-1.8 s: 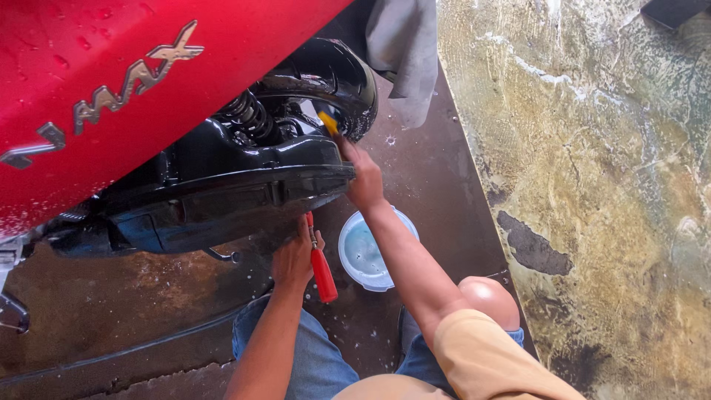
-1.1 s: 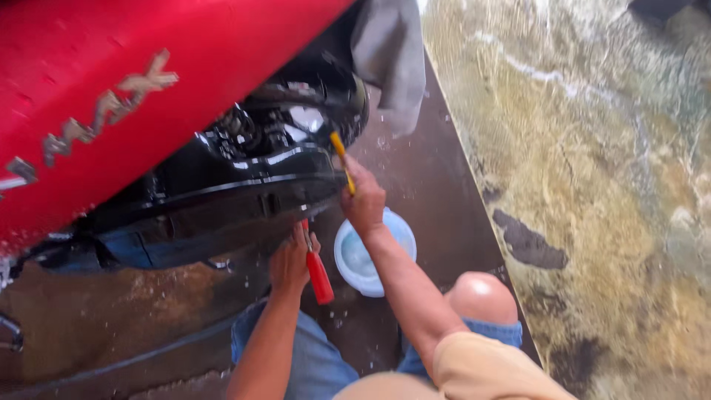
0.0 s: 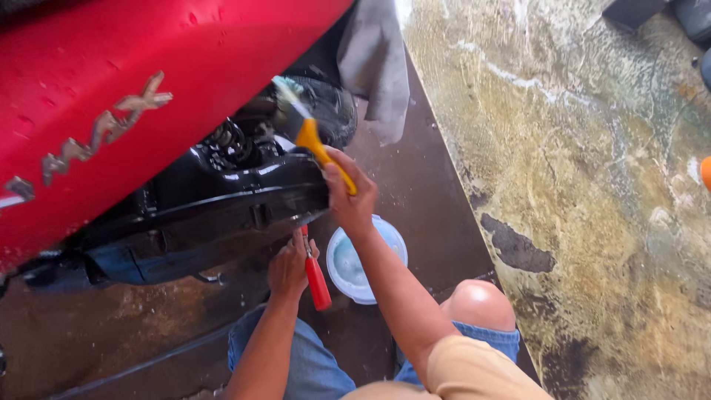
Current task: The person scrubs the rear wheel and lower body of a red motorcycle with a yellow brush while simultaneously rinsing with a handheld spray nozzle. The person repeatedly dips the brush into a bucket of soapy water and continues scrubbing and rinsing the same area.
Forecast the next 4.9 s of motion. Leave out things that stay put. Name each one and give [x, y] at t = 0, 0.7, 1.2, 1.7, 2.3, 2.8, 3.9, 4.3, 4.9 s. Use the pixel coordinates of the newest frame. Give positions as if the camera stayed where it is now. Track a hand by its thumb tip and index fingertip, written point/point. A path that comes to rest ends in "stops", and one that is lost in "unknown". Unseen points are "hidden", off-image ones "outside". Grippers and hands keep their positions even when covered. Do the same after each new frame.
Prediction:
yellow-handled brush: [311, 139] [358, 141] [353, 138] [348, 140] [348, 162] [329, 143] [323, 148] [359, 176] [369, 156]
left hand: [313, 243]/[298, 230] [311, 242]/[298, 230] [313, 241]/[302, 235] [316, 241]/[302, 228] [309, 244]/[289, 217] [306, 245]/[287, 222] [307, 243]/[294, 233] [306, 243]/[293, 226] [309, 242]/[297, 232]
right hand: [337, 175]/[337, 161] [373, 155]/[371, 150] [367, 155]/[363, 143] [357, 154]/[356, 142] [362, 167]/[357, 160] [325, 154]/[328, 139] [330, 187]/[332, 163] [358, 184]/[365, 168] [378, 169]/[378, 161]

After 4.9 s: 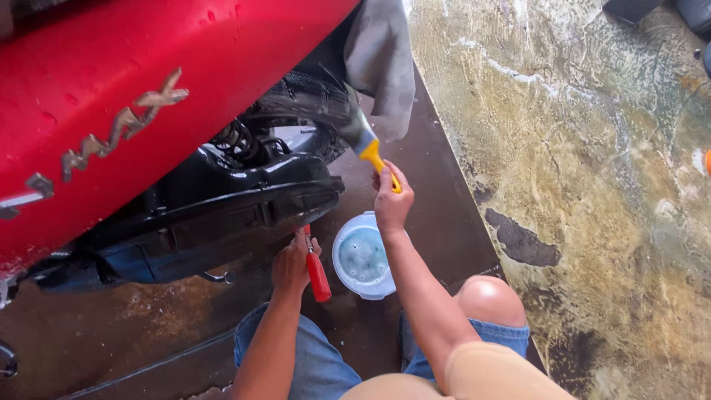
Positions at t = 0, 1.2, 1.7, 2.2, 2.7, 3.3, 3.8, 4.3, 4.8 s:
yellow-handled brush: [371, 152] [367, 140] [315, 70] [347, 101] [381, 215] [334, 152] [308, 153] [316, 131] [335, 143]
black motorcycle rear wheel: [304, 117] [304, 117] [288, 105] [293, 109] [301, 112] stops
right hand: [381, 165]/[380, 157] [380, 151]/[380, 151] [299, 92]/[302, 61] [332, 108]/[342, 83] [392, 199]/[392, 204] [343, 174]/[343, 161] [314, 150]/[316, 142] [319, 154]/[320, 139] [339, 174]/[339, 154]

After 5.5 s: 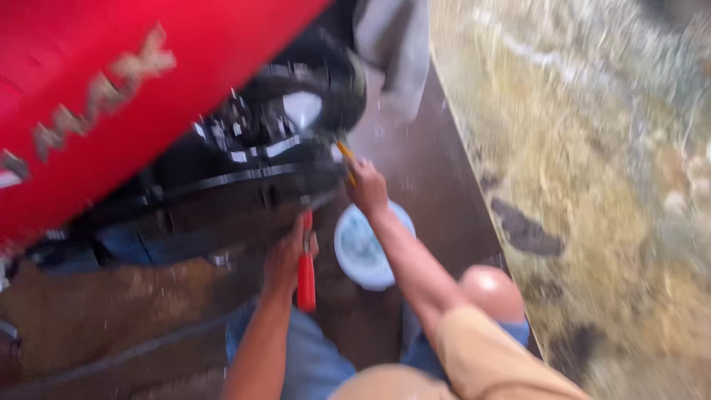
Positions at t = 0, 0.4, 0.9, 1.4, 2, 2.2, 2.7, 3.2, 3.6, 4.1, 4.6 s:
yellow-handled brush: [344, 153] [365, 151] [338, 109] [372, 132] [318, 122] [303, 118] [321, 135] [368, 159] [383, 223] [385, 215] [385, 201]
red spray nozzle: [306, 267] [309, 270] [310, 268] [309, 265] [314, 264] [315, 263] [314, 268] [325, 263] [342, 252] [358, 242] [420, 233]
small plastic bucket: [373, 244] [373, 244] [373, 244] [373, 244] [373, 244] [373, 244] [373, 244] [373, 244] [373, 244] [381, 248] [381, 226]
black motorcycle rear wheel: [307, 94] [307, 94] [302, 101] [316, 97] [314, 115] stops
left hand: [316, 243]/[303, 216] [317, 246]/[302, 216] [316, 242]/[302, 214] [315, 241]/[300, 216] [320, 239]/[304, 213] [320, 237]/[306, 214] [319, 238]/[306, 214] [326, 234]/[311, 215] [344, 227]/[328, 201] [361, 225]/[341, 196] [415, 210]/[386, 184]
right hand: [348, 179]/[347, 160] [366, 166]/[370, 158] [327, 102]/[345, 64] [363, 125]/[377, 107] [318, 132]/[324, 121] [322, 122]/[318, 121] [330, 140]/[341, 136] [389, 159]/[385, 158] [381, 223]/[387, 218] [376, 213]/[385, 199] [376, 204]/[383, 200]

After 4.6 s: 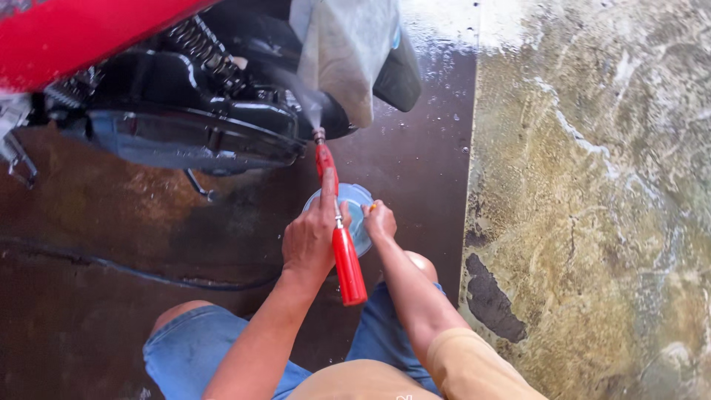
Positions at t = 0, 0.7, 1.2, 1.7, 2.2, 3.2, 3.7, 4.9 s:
yellow-handled brush: [373, 207] [381, 194] [382, 201] [384, 204] [350, 200] [291, 128] [292, 128] [290, 114]
red spray nozzle: [339, 228] [360, 229] [354, 220] [338, 202] [337, 209] [351, 218] [336, 217] [330, 211]
small plastic bucket: [341, 220] [357, 210] [346, 216] [349, 219] [352, 210] [379, 195] stops
left hand: [345, 204]/[325, 167] [356, 212]/[336, 181] [352, 203]/[326, 173] [337, 178]/[311, 151] [336, 187]/[310, 163] [340, 199]/[312, 180] [324, 197]/[299, 179] [320, 194]/[293, 174]
right hand: [363, 205]/[373, 206] [374, 191]/[387, 186] [372, 195]/[385, 186] [376, 202]/[389, 191] [345, 196]/[355, 199] [307, 126]/[303, 121] [308, 121]/[303, 120] [299, 113]/[294, 103]

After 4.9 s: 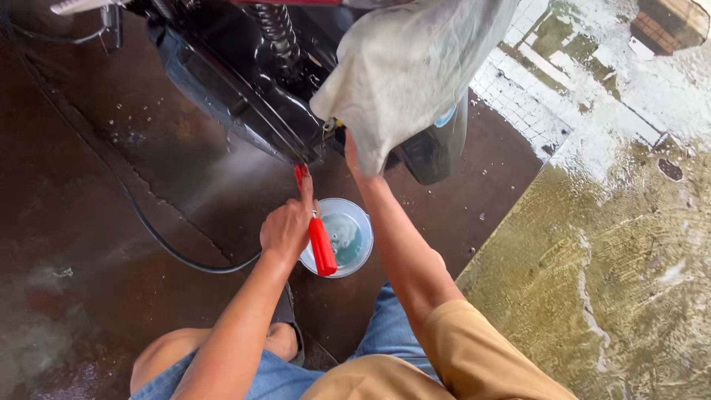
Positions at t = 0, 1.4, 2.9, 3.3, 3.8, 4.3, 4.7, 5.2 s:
yellow-handled brush: [338, 122] [349, 208] [344, 132] [342, 134] [342, 137] [342, 132] stops
right hand: [346, 125]/[347, 115] [361, 207]/[366, 203] [354, 162]/[367, 140] [355, 168]/[360, 149] [362, 156]/[362, 141] [359, 153]/[362, 141] [353, 163]/[359, 147] [352, 148]/[354, 136]

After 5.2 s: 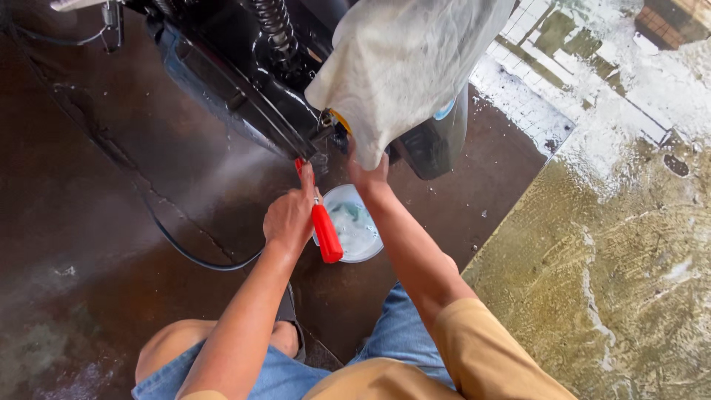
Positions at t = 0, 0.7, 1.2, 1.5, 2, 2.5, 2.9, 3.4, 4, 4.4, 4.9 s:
yellow-handled brush: [340, 121] [338, 110] [336, 103] [344, 111] [350, 120] [350, 118] [349, 115] [348, 115] [347, 115] [369, 196] [365, 196]
red spray nozzle: [320, 217] [316, 215] [312, 214] [307, 224] [320, 238] [340, 240] [332, 239] [330, 231] stops
left hand: [316, 192]/[303, 163] [310, 192]/[296, 162] [308, 197]/[294, 167] [301, 205]/[288, 174] [312, 220]/[312, 186] [345, 223]/[352, 180] [341, 220]/[342, 184] [333, 220]/[338, 187] [335, 223]/[338, 188] [332, 216]/[331, 189] [333, 217]/[332, 189]
right hand: [352, 139]/[354, 127] [349, 117]/[348, 104] [344, 119]/[342, 100] [350, 126]/[346, 108] [354, 115]/[353, 101] [359, 158]/[362, 132] [357, 132]/[352, 114] [353, 133]/[343, 114] [355, 132]/[351, 116] [380, 207]/[386, 200] [380, 194]/[378, 192]

